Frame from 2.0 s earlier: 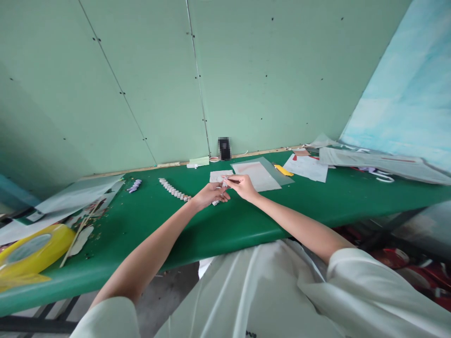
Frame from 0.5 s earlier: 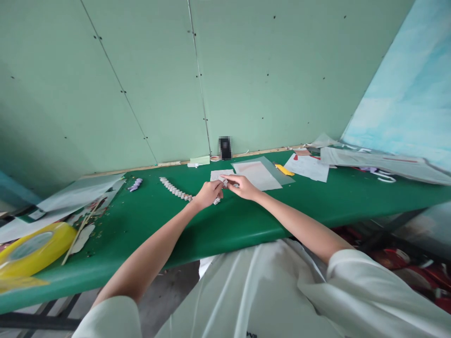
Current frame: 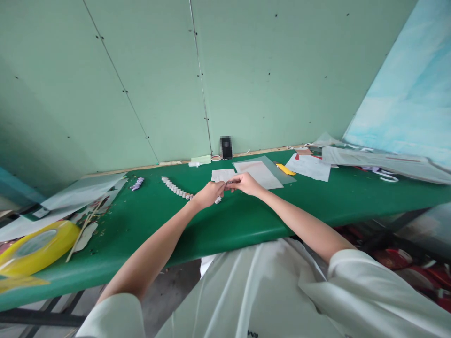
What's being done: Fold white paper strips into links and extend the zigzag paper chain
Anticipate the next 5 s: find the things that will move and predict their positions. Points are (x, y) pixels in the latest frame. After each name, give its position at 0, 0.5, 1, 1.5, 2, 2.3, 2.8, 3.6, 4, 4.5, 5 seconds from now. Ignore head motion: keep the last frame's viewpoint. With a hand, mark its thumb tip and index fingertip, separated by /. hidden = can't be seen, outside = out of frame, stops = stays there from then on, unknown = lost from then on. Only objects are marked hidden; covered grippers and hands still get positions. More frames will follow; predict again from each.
left hand: (225, 189)/(225, 195) (226, 188)/(225, 195) (230, 181)/(229, 189) (230, 181)/(229, 189) (228, 181)/(228, 190) (229, 183)/(230, 192) (229, 180)/(230, 188) (230, 181)/(231, 189) (229, 179)/(231, 189) (230, 182)/(231, 190) (229, 183)/(230, 191)
right hand: (226, 186)/(225, 187) (225, 185)/(227, 188) (229, 183)/(225, 180) (230, 182)/(226, 180) (225, 182)/(223, 181) (226, 177)/(226, 182) (227, 177)/(226, 184) (232, 180)/(222, 174) (228, 181)/(221, 179) (229, 179)/(222, 179) (229, 181)/(228, 183)

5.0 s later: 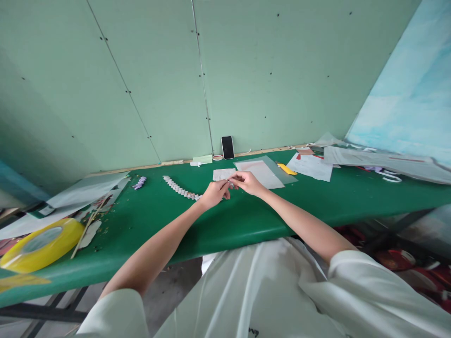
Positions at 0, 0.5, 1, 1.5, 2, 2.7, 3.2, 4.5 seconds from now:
left hand: (231, 183)/(231, 190) (229, 182)/(230, 190) (231, 183)/(231, 188) (230, 184)/(230, 190) (229, 184)/(232, 188) (227, 180)/(229, 181) (228, 181)/(227, 179) (227, 184)/(229, 185)

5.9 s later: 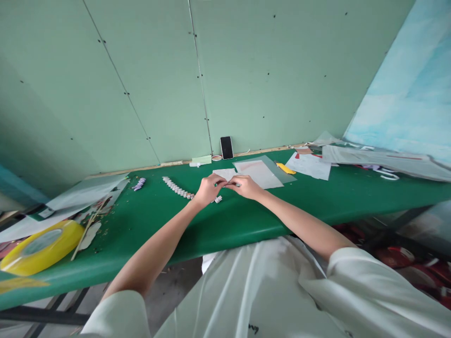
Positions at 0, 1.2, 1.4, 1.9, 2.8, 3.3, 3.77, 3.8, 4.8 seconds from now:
left hand: (227, 182)/(227, 184) (227, 178)/(221, 187) (228, 178)/(220, 188) (230, 180)/(219, 188) (225, 175)/(220, 186) (228, 181)/(219, 189) (225, 184)/(223, 190) (224, 187)/(223, 191) (219, 193)/(219, 193)
right hand: (227, 185)/(230, 189) (227, 181)/(231, 190) (231, 175)/(231, 189) (227, 179)/(233, 188) (227, 179)/(237, 187) (228, 182)/(237, 189) (228, 181)/(228, 185) (228, 180)/(228, 184) (227, 184)/(225, 180)

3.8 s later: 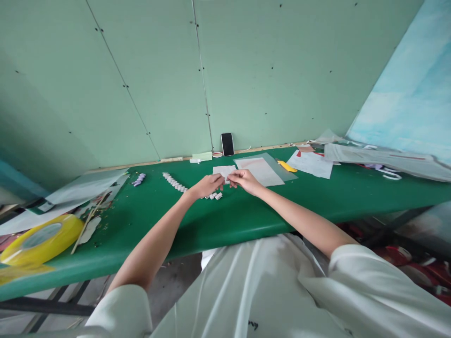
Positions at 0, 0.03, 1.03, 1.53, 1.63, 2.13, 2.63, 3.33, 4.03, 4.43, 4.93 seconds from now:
left hand: (225, 181)/(223, 187) (224, 184)/(223, 188) (219, 190)/(219, 190) (221, 185)/(221, 186) (221, 185)/(220, 186) (226, 182)/(225, 183) (228, 179)/(225, 181) (228, 178)/(224, 177) (229, 181)/(223, 179) stops

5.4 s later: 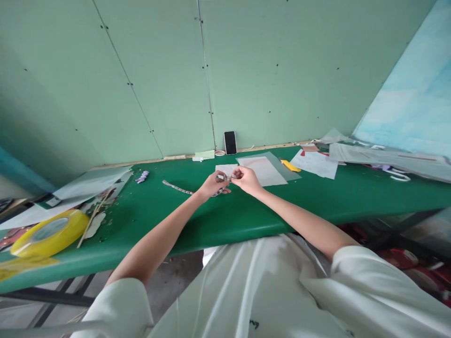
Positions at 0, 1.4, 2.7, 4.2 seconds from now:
white zigzag paper chain: (192, 193) (196, 196) (195, 200) (197, 204)

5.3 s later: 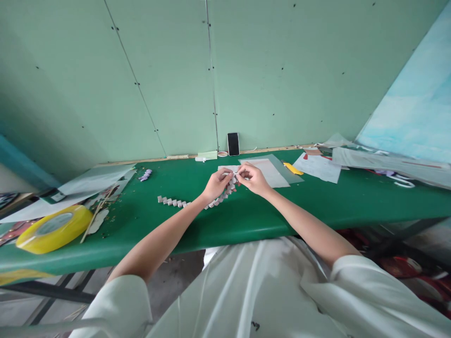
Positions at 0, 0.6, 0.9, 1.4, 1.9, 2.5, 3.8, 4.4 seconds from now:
white zigzag paper chain: (202, 207) (201, 207) (201, 207) (200, 207) (191, 205) (189, 206) stops

